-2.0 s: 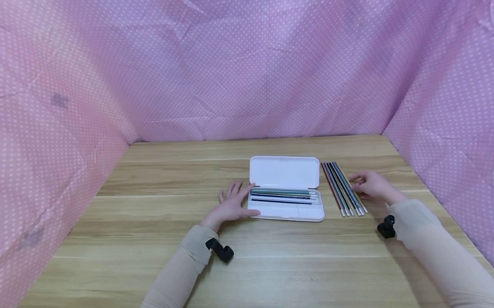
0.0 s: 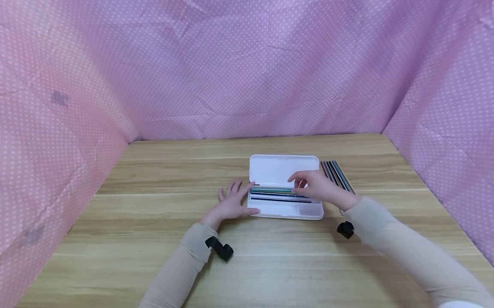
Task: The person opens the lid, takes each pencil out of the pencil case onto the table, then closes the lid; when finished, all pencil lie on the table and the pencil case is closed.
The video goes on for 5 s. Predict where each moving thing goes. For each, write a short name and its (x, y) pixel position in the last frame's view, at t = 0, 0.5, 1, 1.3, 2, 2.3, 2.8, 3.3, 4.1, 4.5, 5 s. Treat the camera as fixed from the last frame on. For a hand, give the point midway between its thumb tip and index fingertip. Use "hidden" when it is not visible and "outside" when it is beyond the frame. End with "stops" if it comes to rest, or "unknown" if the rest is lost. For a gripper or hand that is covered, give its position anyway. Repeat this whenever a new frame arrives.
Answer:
dark blue striped pencil: (284, 200) (284, 200) (283, 201) (283, 196) (284, 201) (284, 200) (284, 198) (288, 189) (322, 175) (343, 171) (359, 175)
right hand: (290, 189) (282, 198) (284, 201) (284, 203) (284, 204) (284, 204) (284, 201) (292, 195) (321, 177) (341, 172) (358, 176)

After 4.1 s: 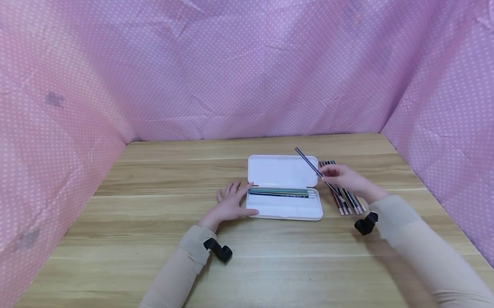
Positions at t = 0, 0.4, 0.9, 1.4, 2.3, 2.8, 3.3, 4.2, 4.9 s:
dark blue striped pencil: (320, 175) (342, 171) (358, 175) (359, 181) (355, 184) stops
right hand: (320, 177) (340, 172) (357, 176) (358, 183) (355, 185) (355, 185) (355, 186) (334, 176) (288, 185)

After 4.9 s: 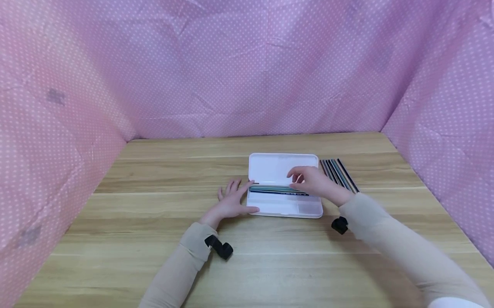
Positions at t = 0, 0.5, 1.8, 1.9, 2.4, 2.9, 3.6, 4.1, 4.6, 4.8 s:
black striped pencil: (283, 192) (283, 192) (283, 196) (284, 192) (286, 180) (293, 183) (317, 180) (346, 174) (362, 176) (362, 178)
right hand: (289, 184) (282, 194) (284, 198) (284, 195) (286, 183) (294, 185) (318, 180) (348, 175) (362, 176) (360, 180)

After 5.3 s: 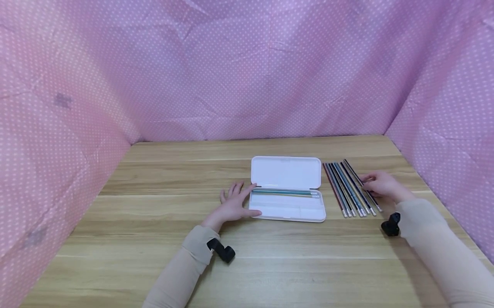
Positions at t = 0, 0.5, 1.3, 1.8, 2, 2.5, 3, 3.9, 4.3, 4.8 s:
right hand: (363, 185) (363, 187) (363, 187) (356, 182) (344, 180) (314, 183) (293, 192) (288, 200) stops

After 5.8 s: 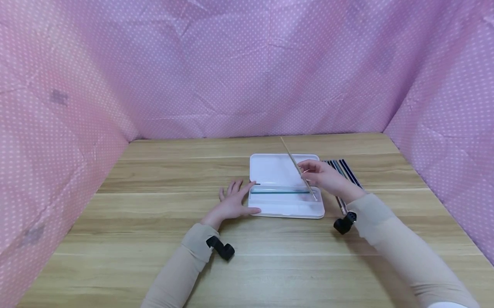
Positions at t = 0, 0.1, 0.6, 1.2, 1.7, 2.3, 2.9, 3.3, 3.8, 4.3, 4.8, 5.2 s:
yellow pencil: (299, 169) (303, 168) (322, 168) (347, 174) (363, 176) (369, 180) (363, 184) stops
right hand: (299, 172) (302, 171) (322, 170) (347, 173) (363, 173) (370, 180) (364, 184) (364, 184) (364, 185) (366, 182) (348, 176) (319, 180)

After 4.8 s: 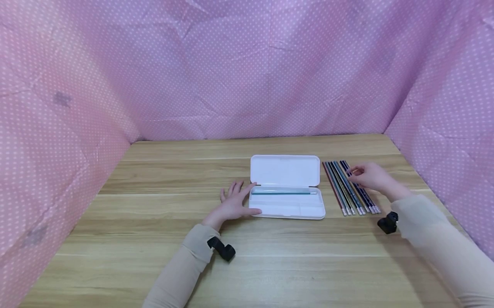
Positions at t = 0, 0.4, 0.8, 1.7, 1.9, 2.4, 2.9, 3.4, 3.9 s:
teal pencil: (285, 193) (285, 193) (285, 193) (285, 193) (284, 193) (285, 198) (286, 197) (285, 192) (290, 175)
right hand: (348, 177) (320, 181) (296, 183) (279, 194) (280, 195) (283, 198) (284, 200) (285, 194) (289, 178)

